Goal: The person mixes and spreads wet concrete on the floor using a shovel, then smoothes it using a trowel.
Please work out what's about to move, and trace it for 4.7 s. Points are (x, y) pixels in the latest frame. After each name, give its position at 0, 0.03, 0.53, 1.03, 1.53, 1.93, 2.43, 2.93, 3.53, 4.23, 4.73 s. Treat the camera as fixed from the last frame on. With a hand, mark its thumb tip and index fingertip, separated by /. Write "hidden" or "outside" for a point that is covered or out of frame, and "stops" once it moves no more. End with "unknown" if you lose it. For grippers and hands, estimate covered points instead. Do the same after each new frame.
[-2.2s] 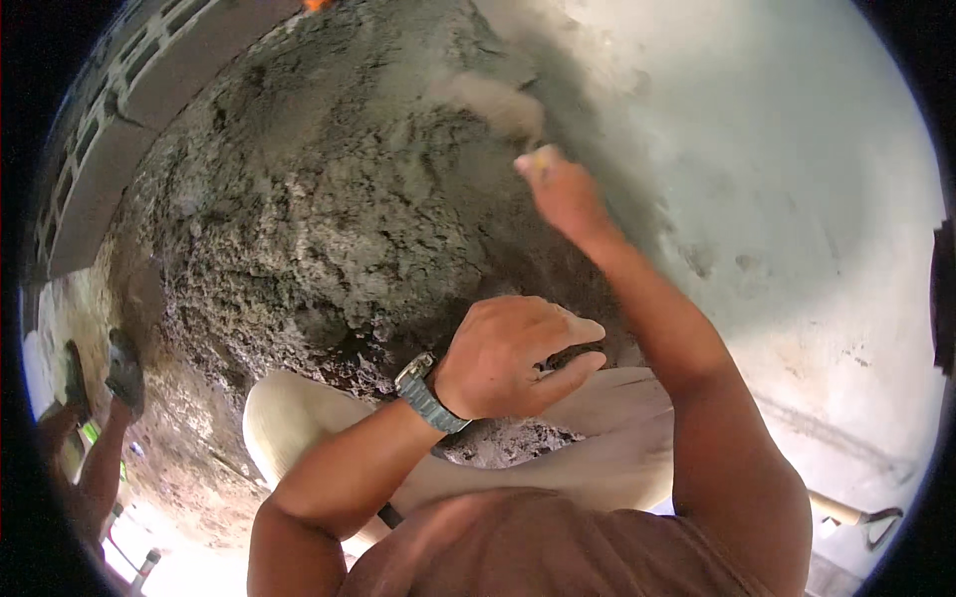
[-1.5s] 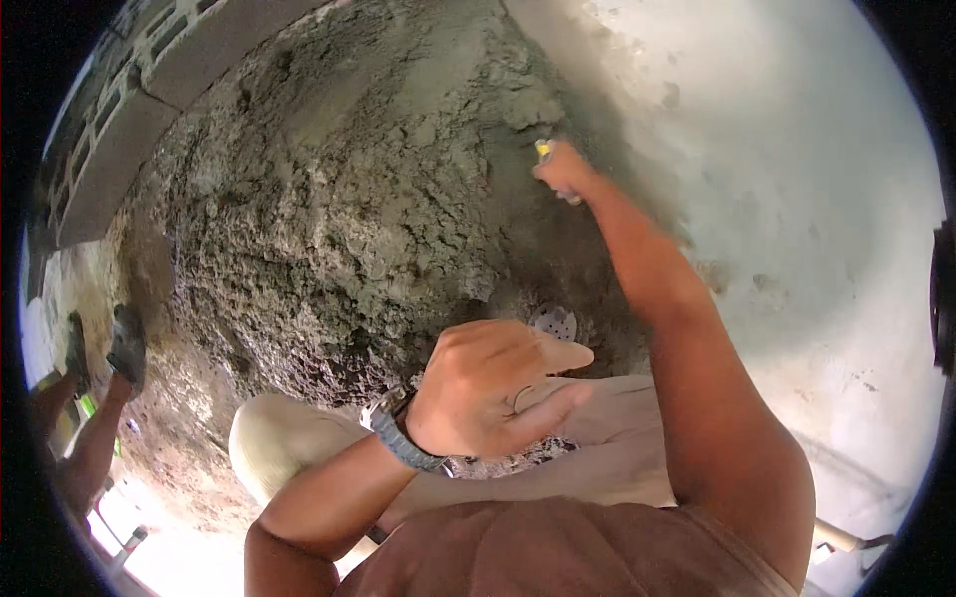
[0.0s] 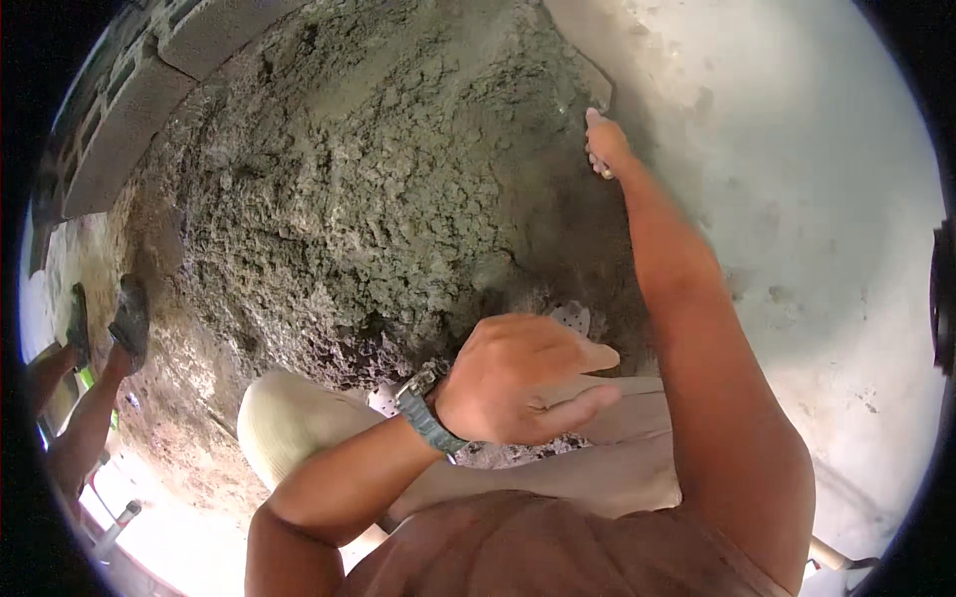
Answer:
metal trowel with yellow handle: (595, 93) (601, 98) (492, 191) (394, 270) (441, 188) (643, 55) (591, 54) (494, 73) (472, 105) (471, 143) (442, 181)
left hand: (597, 387)/(603, 361) (596, 388)/(601, 362) (626, 389)/(633, 365) (633, 438)/(640, 401) (626, 474)/(635, 438) (641, 402)/(647, 374) (451, 404)/(427, 354) (448, 403)/(419, 354) (500, 396)/(486, 348) (513, 382)/(504, 335) (527, 374)/(529, 335)
right hand: (587, 114)/(583, 140) (589, 116)/(584, 142) (511, 218)/(513, 248) (434, 319)/(455, 299) (477, 256)/(490, 273) (658, 115)/(665, 116) (580, 87)/(596, 86) (526, 116)/(528, 108) (519, 162)/(529, 151) (495, 199)/(499, 182) (512, 223)/(514, 205)

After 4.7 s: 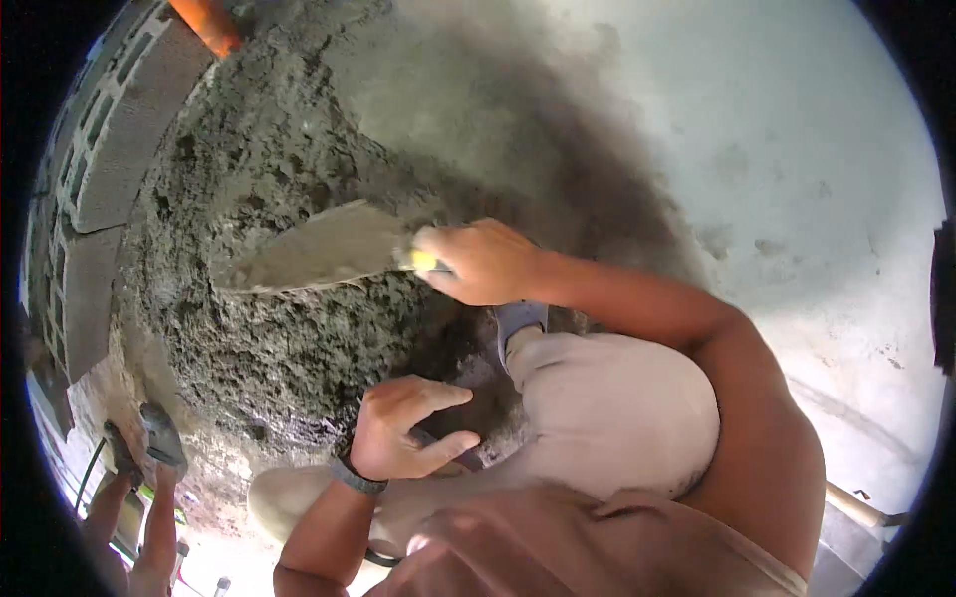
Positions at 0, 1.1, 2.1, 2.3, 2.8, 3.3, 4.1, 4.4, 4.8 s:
metal trowel with yellow handle: (347, 249) (491, 137) outside outside (329, 113) outside (309, 223) (291, 216) outside
left hand: (474, 432)/(465, 395) (449, 425)/(434, 389) (432, 439)/(403, 396) (404, 458)/(369, 421) (439, 458)/(406, 413) (431, 460)/(391, 418) (425, 459)/(391, 415) (421, 454)/(391, 411) (417, 444)/(383, 404)
right hand: (433, 264)/(431, 241) (503, 165)/(508, 182) outside/(391, 8) (370, 12)/(376, 16) (396, 136)/(394, 132) (407, 33)/(421, 33) (397, 249)/(386, 224) (367, 222)/(361, 194) outside

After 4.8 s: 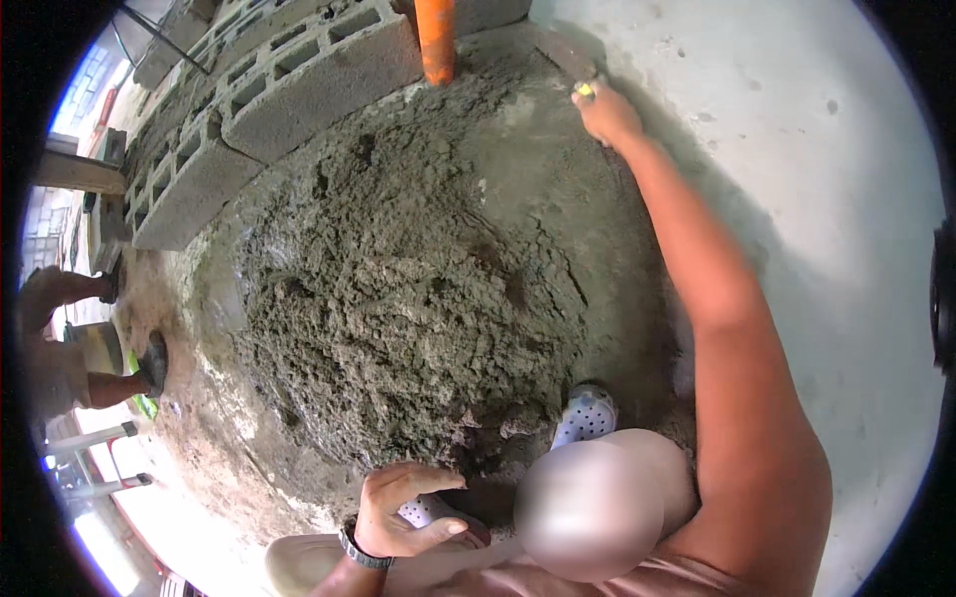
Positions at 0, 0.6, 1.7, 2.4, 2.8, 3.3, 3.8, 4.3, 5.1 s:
metal trowel with yellow handle: (572, 69) (511, 111) (519, 94) (566, 55) (507, 202) (598, 114) (465, 243) (389, 193) (386, 228)
left hand: (469, 525)/(455, 483) (453, 513)/(439, 473) (457, 518)/(439, 473) (468, 506)/(450, 462) (467, 499)/(448, 456) (481, 512)/(462, 466) (479, 529)/(465, 480) (471, 574)/(449, 525) (455, 569)/(435, 527)
right hand: (574, 92)/(588, 96) (554, 157)/(552, 151) (563, 132)/(553, 116) (564, 97)/(567, 101) (555, 249)/(556, 225) (583, 152)/(594, 154) (525, 314)/(519, 295) (449, 253)/(475, 225) (466, 254)/(456, 237)

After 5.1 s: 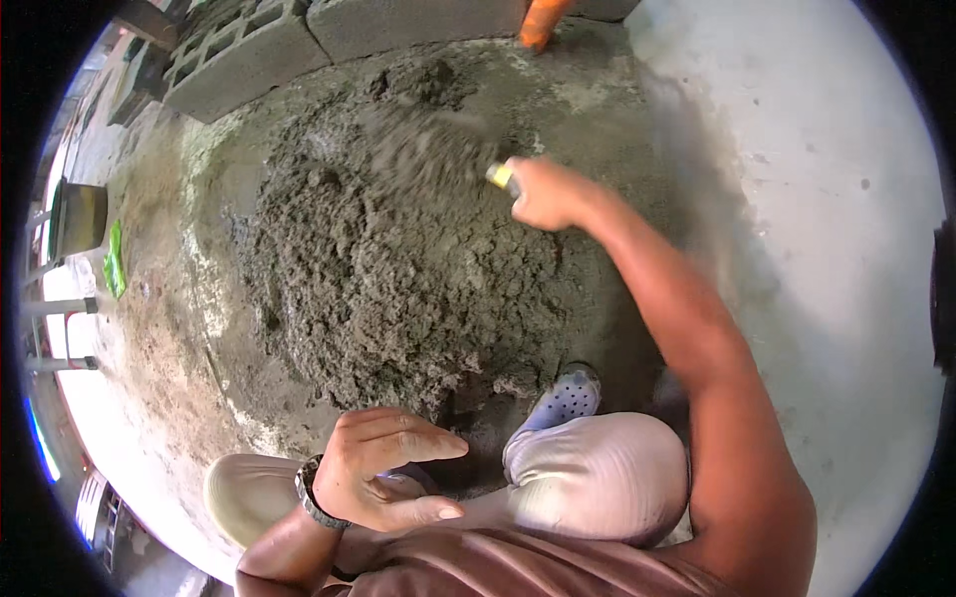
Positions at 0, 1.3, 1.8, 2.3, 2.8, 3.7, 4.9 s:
metal trowel with yellow handle: (460, 152) (417, 114) (434, 116) (400, 258) (643, 257) (502, 257) (409, 349)
left hand: (464, 502)/(458, 445) (405, 539)/(412, 478) (422, 524)/(428, 464) (528, 577)/(561, 544) (521, 558)/(541, 525) (512, 562)/(538, 528) outside
right hand: (528, 201)/(522, 184) (495, 150)/(487, 127) (482, 149)/(481, 133) (464, 329)/(491, 302) (653, 283)/(653, 303) (554, 298)/(585, 297) (423, 448)/(475, 428)

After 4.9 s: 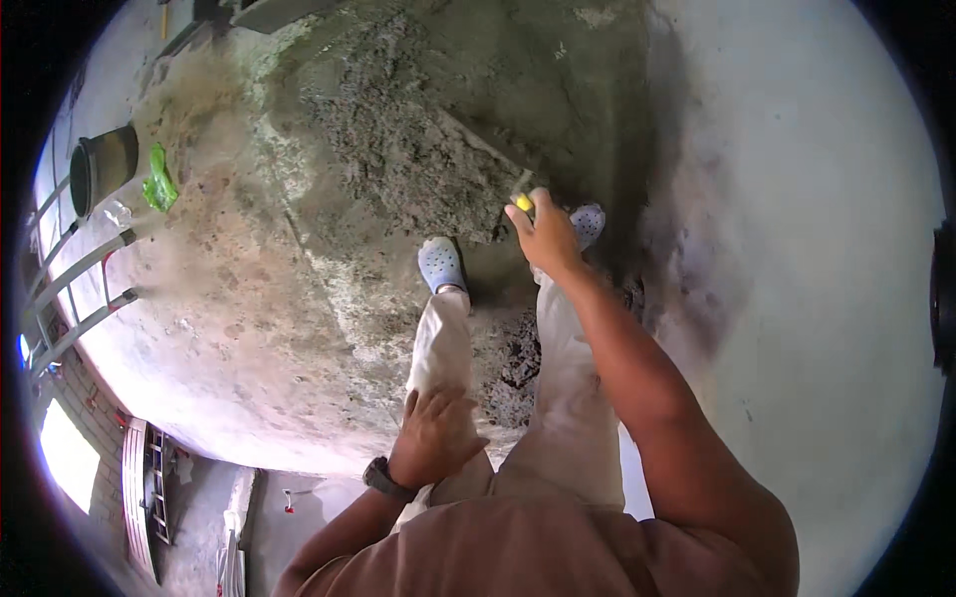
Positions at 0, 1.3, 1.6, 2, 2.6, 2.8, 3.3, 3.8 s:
metal trowel with yellow handle: (500, 161) (536, 517) (506, 505) (435, 533) (385, 492) (379, 445) (260, 361) (281, 499)
left hand: (483, 444)/(476, 408) (331, 511)/(320, 480) (214, 500)/(202, 476) (169, 478)/(166, 464) (150, 462)/(149, 450) (121, 443)/(121, 431) (54, 370)/(54, 344) (53, 307)/(59, 276)
right hand: (511, 208)/(532, 200) (514, 523)/(509, 523) (482, 515)/(479, 518) (418, 547)/(433, 530) (374, 499)/(383, 506) (358, 455)/(366, 464) (247, 414)/(290, 404) (262, 493)/(262, 499)

